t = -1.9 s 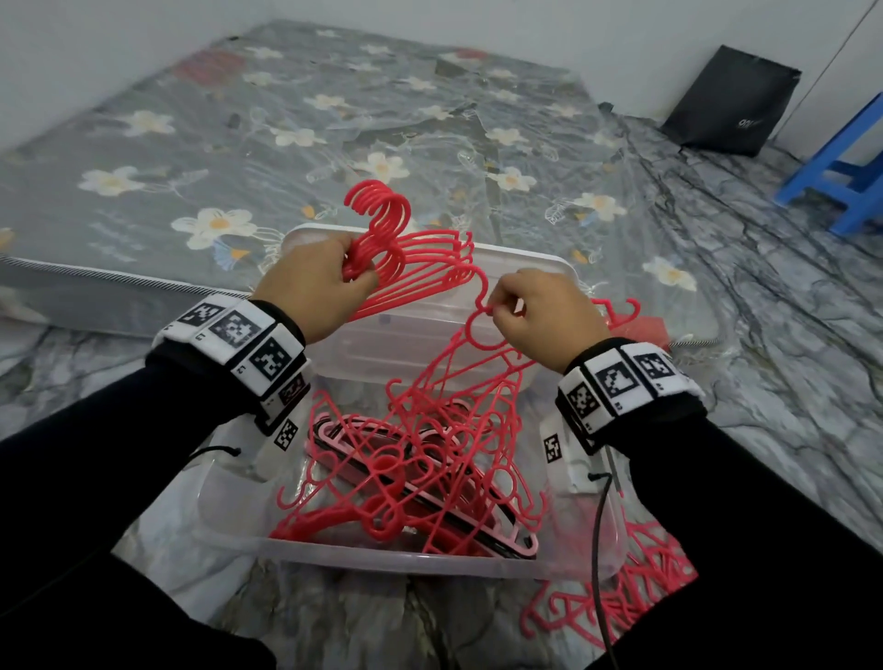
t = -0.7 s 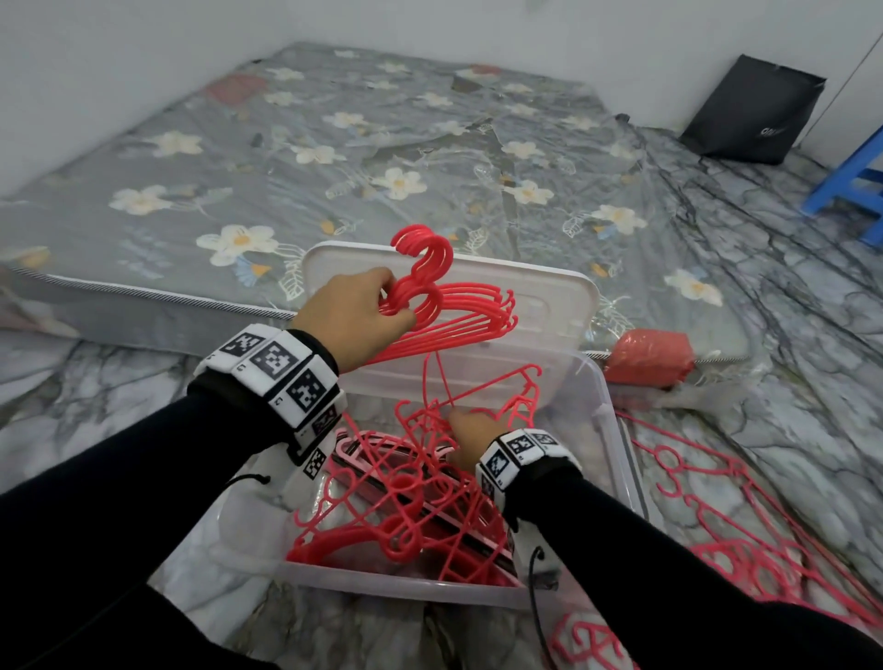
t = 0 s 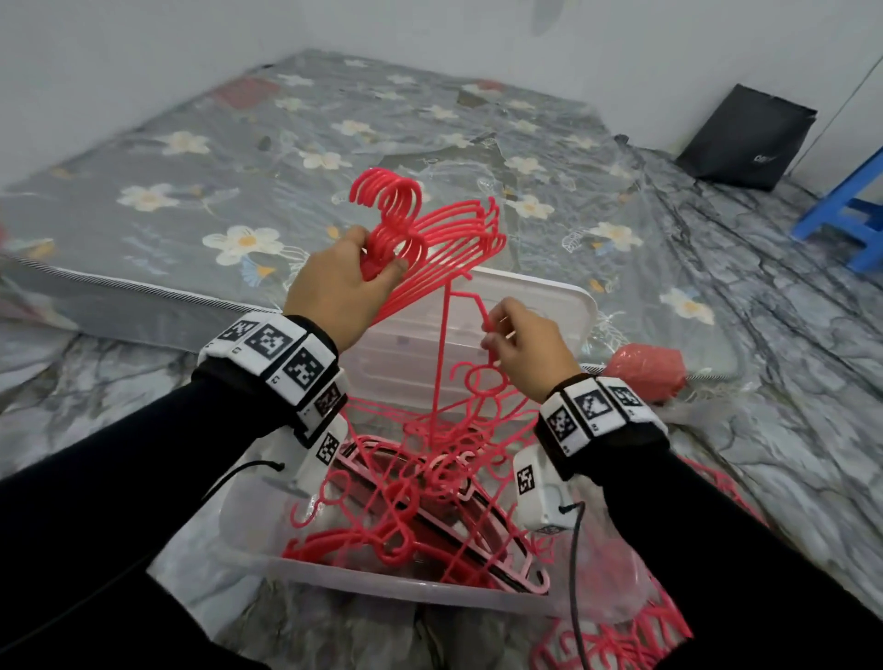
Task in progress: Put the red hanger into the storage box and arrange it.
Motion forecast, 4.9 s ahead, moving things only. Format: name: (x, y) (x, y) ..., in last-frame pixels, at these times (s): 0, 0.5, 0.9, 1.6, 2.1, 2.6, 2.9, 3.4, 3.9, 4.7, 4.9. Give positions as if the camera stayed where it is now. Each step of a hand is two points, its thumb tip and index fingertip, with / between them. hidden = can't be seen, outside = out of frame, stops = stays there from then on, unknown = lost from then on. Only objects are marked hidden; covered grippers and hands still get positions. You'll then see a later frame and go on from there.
bunch of red hangers: (418, 249) (426, 256) (426, 261) (457, 307) (447, 276) (414, 275) (389, 249) (363, 233) (444, 293) (451, 310) (449, 306)
red plastic hanger: (462, 370) (492, 371) (466, 401) (481, 381) (456, 345) (475, 352) (495, 333) (462, 329) (459, 363) hidden hidden
left hand: (405, 257)/(383, 258) (411, 245)/(396, 257) (410, 256)/(394, 267) (473, 319)/(439, 310) (418, 262)/(404, 286) (401, 261)/(383, 284) (372, 238)/(360, 257) (344, 226)/(329, 240) (436, 291)/(415, 297) (442, 296)/(411, 313) (439, 290)/(403, 313)
right hand: (492, 338)/(486, 330) (532, 347)/(527, 339) (507, 372)/(498, 362) (495, 326)/(485, 316) (471, 386)/(479, 378) (519, 352)/(516, 349) (531, 347)/(533, 336) (484, 356)/(486, 338) (464, 343)/(471, 347) (480, 468)/(494, 449) (490, 493)/(486, 481)

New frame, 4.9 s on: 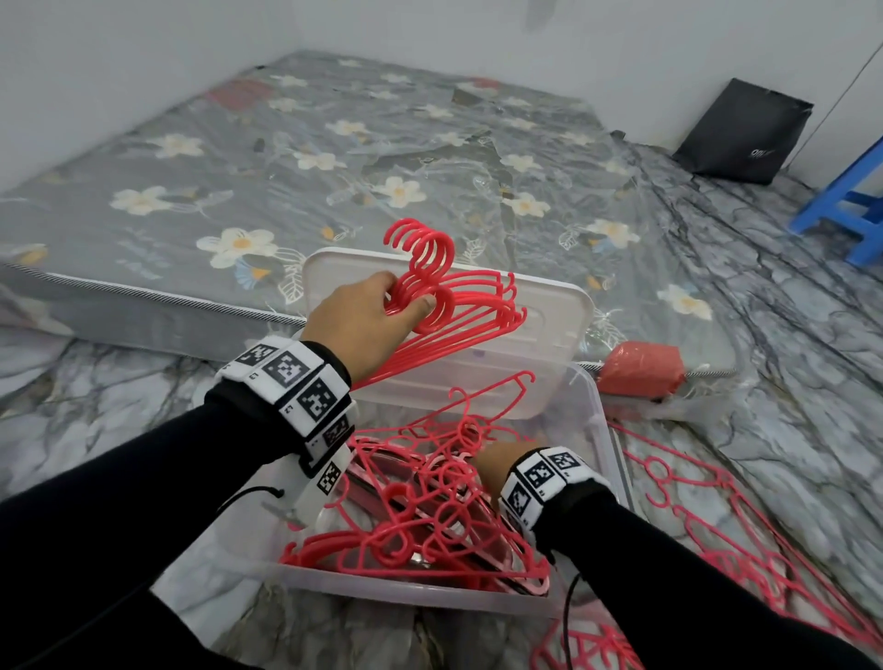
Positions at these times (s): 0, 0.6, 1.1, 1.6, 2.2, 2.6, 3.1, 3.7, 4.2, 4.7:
bunch of red hangers: (441, 307) (427, 289) (433, 298) (430, 310) (453, 368) (450, 363) (436, 325) (431, 317) (431, 314) (422, 294)
red plastic hanger: hidden (477, 407) (470, 423) (466, 419) (479, 420) (484, 414) (478, 417) (496, 405) (458, 415) (506, 395)
left hand: (432, 291)/(396, 314) (419, 275)/(396, 290) (424, 288)/(395, 301) (437, 339)/(400, 315) (442, 414)/(439, 368) (429, 411)/(429, 362) (430, 321)/(409, 330) (420, 305)/(401, 318) (425, 308)/(406, 320) (416, 290)/(396, 300)
right hand: (488, 494)/(483, 481) (518, 340)/(507, 346) (523, 403)/(516, 400) (505, 376)/(515, 376) (477, 371)/(487, 376) (497, 373)/(503, 377) (541, 384)/(528, 391) (530, 358)/(510, 357) (457, 400)/(443, 401) (540, 348)/(526, 341)

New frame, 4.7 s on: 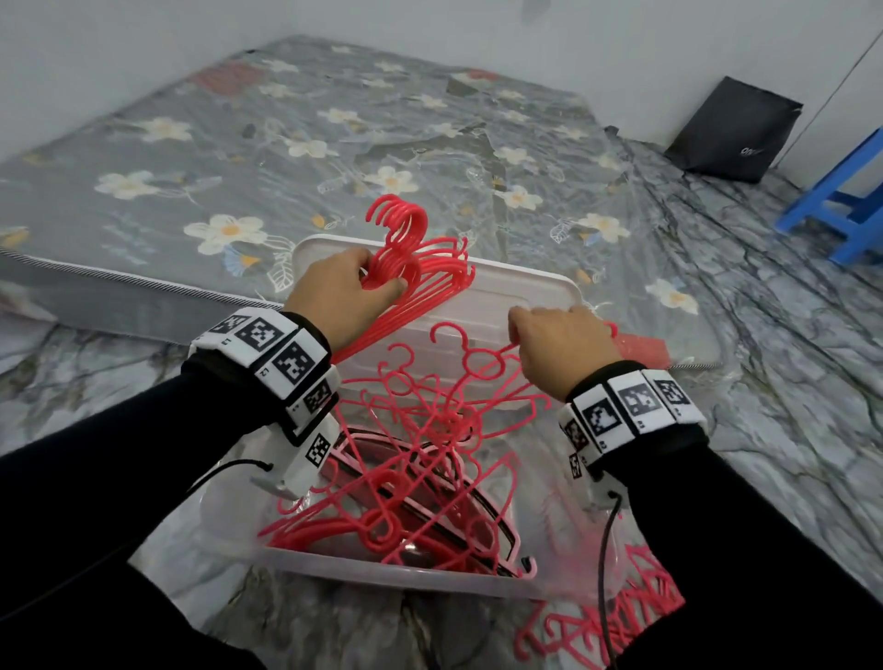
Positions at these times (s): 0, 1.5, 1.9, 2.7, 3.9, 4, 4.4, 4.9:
bunch of red hangers: (411, 280) (444, 280) (434, 275) (432, 272) (424, 268) (429, 271) (423, 256) (422, 301)
red plastic hanger: (494, 383) (475, 288) (463, 280) (462, 279) (452, 283) (454, 289) (455, 263) (436, 343)
left hand: (406, 277)/(385, 287) (439, 274)/(424, 275) (427, 268)/(409, 267) (428, 256)/(411, 266) (414, 251)/(403, 261) (419, 258)/(406, 265) (417, 247)/(400, 261) (428, 297)/(406, 303)
right hand: (528, 337)/(514, 330) (477, 358)/(483, 351) (469, 369)/(470, 374) (446, 393)/(466, 383) (437, 393)/(435, 390) (433, 406)/(432, 401) (423, 425)/(422, 421) (463, 349)/(458, 335)

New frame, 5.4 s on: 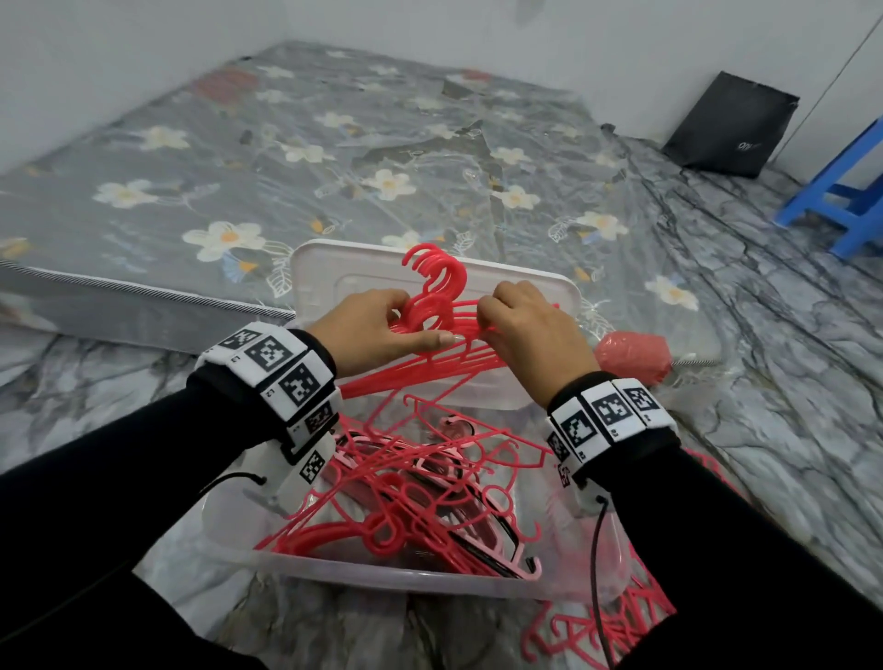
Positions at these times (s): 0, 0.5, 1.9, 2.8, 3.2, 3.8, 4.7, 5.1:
bunch of red hangers: (436, 325) (439, 329) (419, 295) (410, 299) (379, 284) (375, 266) (429, 317) (398, 286)
red plastic hanger: hidden hidden (426, 410) (322, 489) (272, 479) (317, 432) (441, 344) hidden
left hand: (451, 336)/(418, 335) (437, 331)/(416, 332) (418, 299)/(376, 303) (407, 295)/(371, 303) (376, 280)/(354, 286) (373, 262)/(343, 269) (436, 335)/(411, 324) (384, 301)/(367, 295)
right hand: (483, 332)/(488, 324) (474, 346)/(484, 337) (448, 377)/(435, 402) (378, 492)/(394, 465) (259, 466)/(284, 445) (325, 420)/(330, 414) (485, 318)/(470, 319) (394, 463)/(388, 432)

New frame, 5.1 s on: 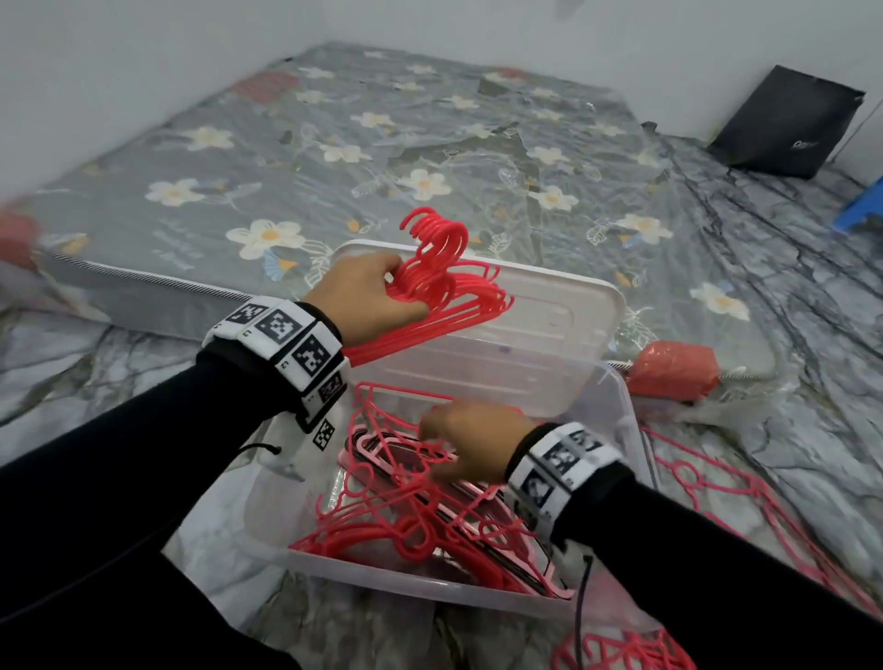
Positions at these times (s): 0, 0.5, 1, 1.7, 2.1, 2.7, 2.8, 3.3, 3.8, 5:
bunch of red hangers: (441, 290) (429, 276) (436, 280) (446, 275) (431, 273) (484, 296) (478, 298) (461, 289) (452, 280) (473, 310)
red plastic hanger: (407, 477) (375, 440) (464, 369) (449, 379) (472, 367) (478, 343) hidden hidden hidden hidden
red plastic hanger: hidden hidden hidden hidden hidden hidden hidden (461, 503) (472, 410) hidden
left hand: (427, 305)/(409, 299) (428, 302)/(402, 281) (445, 304)/(417, 290) (454, 287)/(404, 282) (435, 264)/(396, 278) (498, 329)/(454, 311) (482, 333)/(450, 309) (456, 306)/(444, 290) (460, 311)/(435, 292) (463, 347)/(442, 301)
right hand: (430, 470)/(425, 438) (412, 397)/(402, 395) (559, 343)/(546, 349) (487, 374)/(469, 380) (482, 360)/(479, 359) (483, 333)/(482, 326) (491, 346)/(491, 342) (488, 499)/(481, 492) (512, 396)/(515, 399) (548, 411)/(542, 412)

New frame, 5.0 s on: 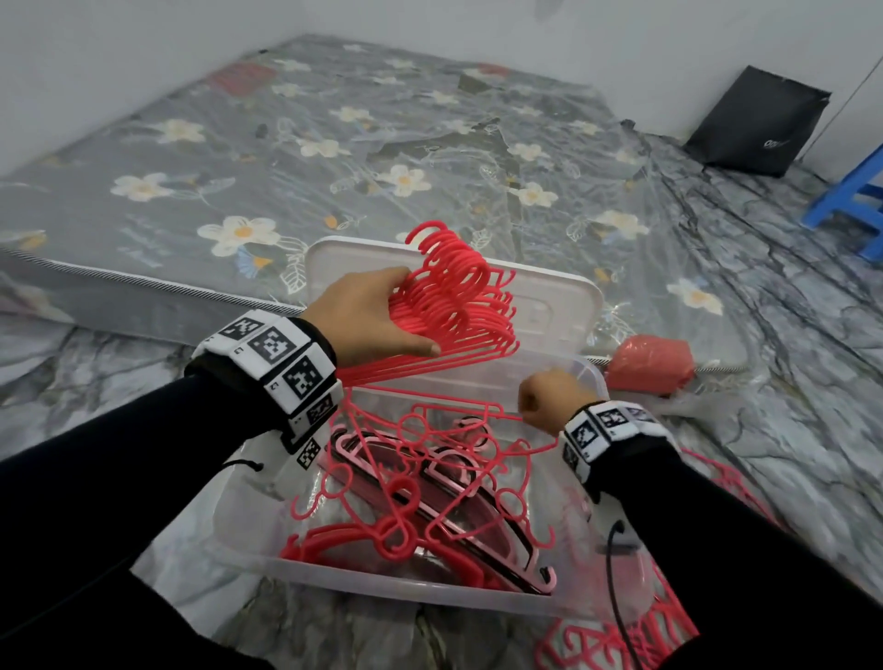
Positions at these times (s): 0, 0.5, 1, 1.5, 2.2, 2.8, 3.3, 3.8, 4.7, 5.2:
bunch of red hangers: (450, 307) (449, 291) (431, 248) (423, 248) (414, 251) (440, 283) (445, 294) (443, 299) (424, 282) (418, 258)
red plastic hanger: (428, 442) (425, 430) (433, 392) (452, 425) (392, 450) (493, 445) (455, 343) hidden hidden hidden
red plastic hanger: hidden hidden hidden hidden hidden hidden (385, 439) (385, 439) (346, 442) (404, 435)
left hand: (440, 344)/(418, 298) (443, 321)/(418, 305) (426, 279)/(399, 261) (419, 281)/(397, 256) (409, 287)/(391, 262) (436, 319)/(416, 285) (442, 334)/(416, 305) (431, 332)/(423, 312) (419, 317)/(403, 283) (410, 296)/(388, 261)
right hand: (528, 407)/(521, 409) (443, 463)/(436, 447) (483, 366)/(468, 362) (495, 409)/(485, 411) (433, 431)/(428, 432) (519, 389)/(506, 390) (501, 320)/(487, 321) (497, 337)/(504, 336) (362, 530)/(360, 509) (428, 434)/(422, 392)

